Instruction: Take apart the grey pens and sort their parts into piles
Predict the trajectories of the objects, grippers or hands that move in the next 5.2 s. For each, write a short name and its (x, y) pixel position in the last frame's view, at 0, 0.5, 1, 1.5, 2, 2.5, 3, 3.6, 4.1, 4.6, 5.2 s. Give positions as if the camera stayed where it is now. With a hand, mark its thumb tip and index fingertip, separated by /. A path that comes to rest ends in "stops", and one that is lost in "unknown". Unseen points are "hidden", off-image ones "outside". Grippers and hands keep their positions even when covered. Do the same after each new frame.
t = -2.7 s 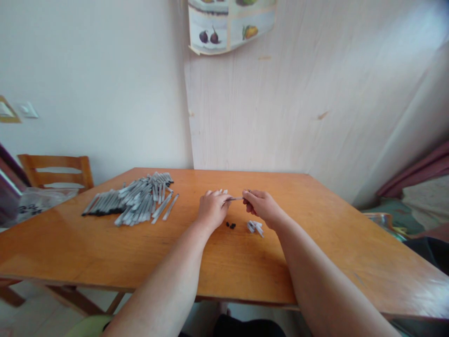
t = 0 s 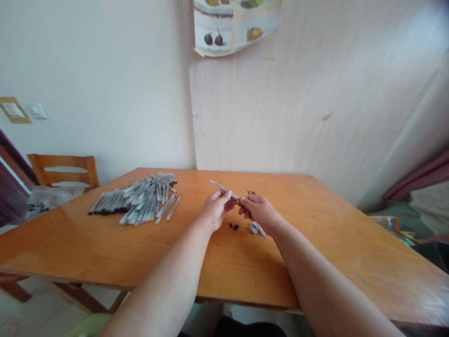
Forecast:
grey pen (barrel): (224, 190) (224, 191) (224, 192) (224, 191) (221, 193) (212, 192) (211, 192) (218, 194) (212, 191) (191, 190) (206, 187)
thin black ink refill: hidden hidden hidden hidden hidden hidden hidden hidden (234, 201) (240, 195) (257, 198)
small black pen tip: hidden hidden hidden hidden (239, 201) (235, 218) (235, 223) stops
left hand: (232, 192)/(232, 194) (232, 192)/(231, 194) (232, 191)/(231, 196) (235, 194)/(234, 195) (231, 192)/(231, 195) (224, 191)/(223, 193) (223, 191)/(223, 193) (230, 192)/(230, 195) (224, 191)/(224, 194) (205, 189)/(204, 192) (211, 199)/(206, 196)
right hand: (239, 198)/(241, 206) (240, 199)/(242, 206) (239, 204)/(241, 204) (241, 204)/(242, 202) (241, 205)/(242, 205) (238, 219)/(237, 221) (237, 222)/(237, 225) (241, 201)/(240, 205) (242, 205)/(245, 209) (254, 202)/(255, 206) (264, 205)/(265, 208)

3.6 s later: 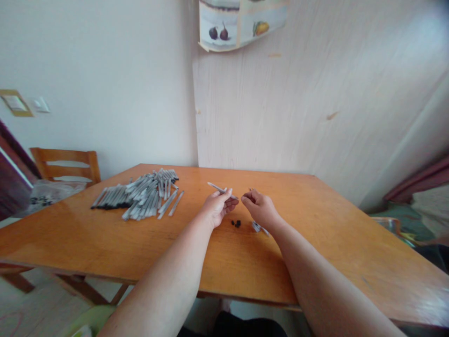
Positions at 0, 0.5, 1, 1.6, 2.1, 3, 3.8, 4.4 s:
grey pen (barrel): (221, 191) (214, 188) (194, 186) (209, 185) (213, 190) (218, 194) stops
thin black ink refill: hidden (236, 198) (243, 193) (259, 196) stops
left hand: (233, 190)/(232, 193) (227, 188)/(226, 191) (208, 186)/(206, 189) (212, 196)/(208, 193) (210, 198)/(210, 200) (212, 199)/(215, 197) (204, 196)/(193, 193) (197, 201)/(194, 195)
right hand: (243, 198)/(242, 202) (245, 203)/(247, 207) (256, 200)/(257, 205) (266, 203)/(266, 206) (264, 201)/(265, 206) (264, 197)/(265, 203) stops

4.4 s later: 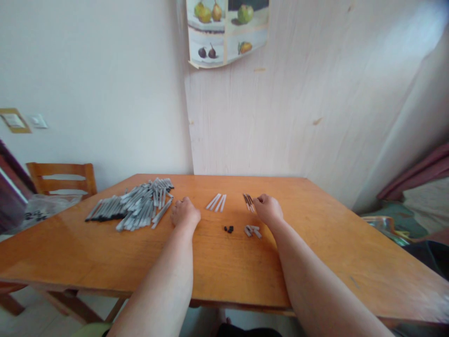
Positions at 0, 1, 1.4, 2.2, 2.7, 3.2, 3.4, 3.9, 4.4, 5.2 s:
grey pen (barrel): (174, 212) (217, 197) (219, 196) (197, 188) (209, 192) (208, 195) (211, 194) (211, 190) (218, 194) (217, 195)
translucent grey pen cap: hidden hidden hidden (231, 214) (249, 216) (245, 221) (246, 230) (252, 234) stops
left hand: (191, 209)/(189, 203) (219, 198)/(220, 193) (220, 196)/(220, 192) (205, 188)/(204, 189) (214, 192)/(210, 187) (214, 194)/(216, 192) (219, 198)/(218, 194) (218, 192)/(217, 196) (221, 193)/(224, 193) (224, 194)/(222, 198)
right hand: (255, 199)/(256, 206) (226, 210)/(227, 218) (222, 214)/(227, 219) (230, 213)/(233, 216) (252, 220)/(249, 220) (248, 220)/(244, 224) (247, 229)/(243, 229) (249, 223)/(249, 225) (233, 207)/(233, 216) (233, 206)/(234, 212)

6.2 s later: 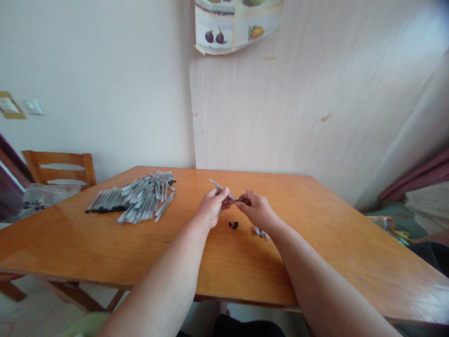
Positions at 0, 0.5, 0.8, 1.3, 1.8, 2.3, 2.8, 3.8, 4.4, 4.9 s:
grey pen (barrel): (223, 191) (223, 191) (222, 191) (222, 191) (221, 191) (222, 192) (222, 192) (211, 192) (212, 191) (216, 194)
small black pen tip: hidden hidden hidden hidden hidden hidden (237, 203) (233, 214) (232, 221) (230, 222)
left hand: (229, 188)/(228, 192) (230, 188)/(228, 193) (230, 188)/(228, 193) (229, 188)/(227, 193) (229, 188)/(228, 193) (229, 189)/(229, 194) (229, 190)/(229, 194) (217, 188)/(220, 192) (218, 188)/(221, 192) (223, 189)/(225, 194)
right hand: (237, 203)/(240, 205) (236, 203)/(239, 206) (237, 205)/(239, 207) (236, 204)/(240, 205) (238, 202)/(239, 209) (238, 205)/(240, 206) (240, 206)/(240, 207) (238, 215)/(237, 217) (237, 218)/(238, 225) (237, 205)/(237, 209)

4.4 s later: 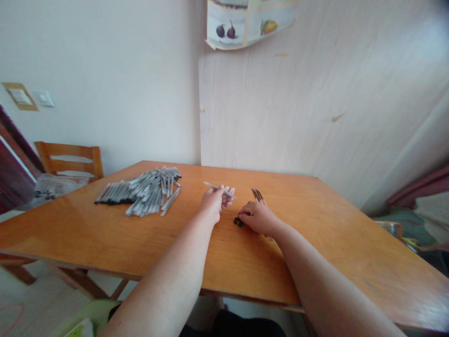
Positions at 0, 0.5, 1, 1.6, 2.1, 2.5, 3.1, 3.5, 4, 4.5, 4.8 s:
grey pen (barrel): (217, 188) (221, 191) (211, 188) (203, 185) (208, 183) (214, 182) (214, 190) (217, 193) (218, 192) stops
thin black ink refill: hidden hidden (236, 196) (263, 190) (263, 197) stops
left hand: (224, 185)/(227, 190) (229, 186)/(231, 191) (217, 183)/(218, 187) (211, 184)/(212, 188) (219, 191)/(217, 189) (220, 191)/(219, 191) (210, 196)/(210, 194) (211, 197)/(212, 196) (215, 196)/(215, 193) (233, 205)/(234, 199) (233, 204)/(230, 198)
right hand: (242, 215)/(242, 223) (243, 203)/(242, 207) (249, 202)/(249, 206) (271, 197)/(272, 202) (268, 202)/(270, 206) (268, 198)/(269, 206) (269, 196)/(269, 203) stops

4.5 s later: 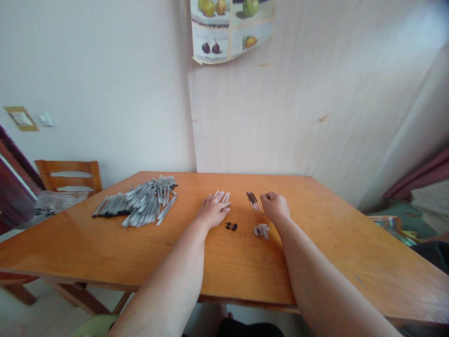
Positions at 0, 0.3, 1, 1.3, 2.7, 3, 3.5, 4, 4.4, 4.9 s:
grey capped pen: hidden hidden hidden hidden hidden hidden hidden hidden (179, 193) (217, 184)
empty translucent pen barrel: (227, 198) (223, 197) (220, 197) (220, 197) (218, 200) (218, 200) (218, 200) (218, 200) (218, 200) hidden
left hand: (228, 210)/(230, 204) (228, 209)/(225, 203) (228, 206)/(221, 195) (227, 204)/(219, 194) (198, 197)/(192, 193) (172, 204)/(167, 201) (167, 212)/(164, 210) (165, 210)/(165, 210) (175, 200)/(174, 200) (217, 189)/(219, 190)
right hand: (263, 195)/(263, 203) (263, 196)/(262, 204) (263, 194)/(262, 201) (264, 194)/(263, 202) (258, 193)/(261, 206) (257, 193)/(261, 206) (255, 195)/(259, 207) (255, 195)/(259, 207) (255, 194)/(258, 207) (249, 195)/(250, 206)

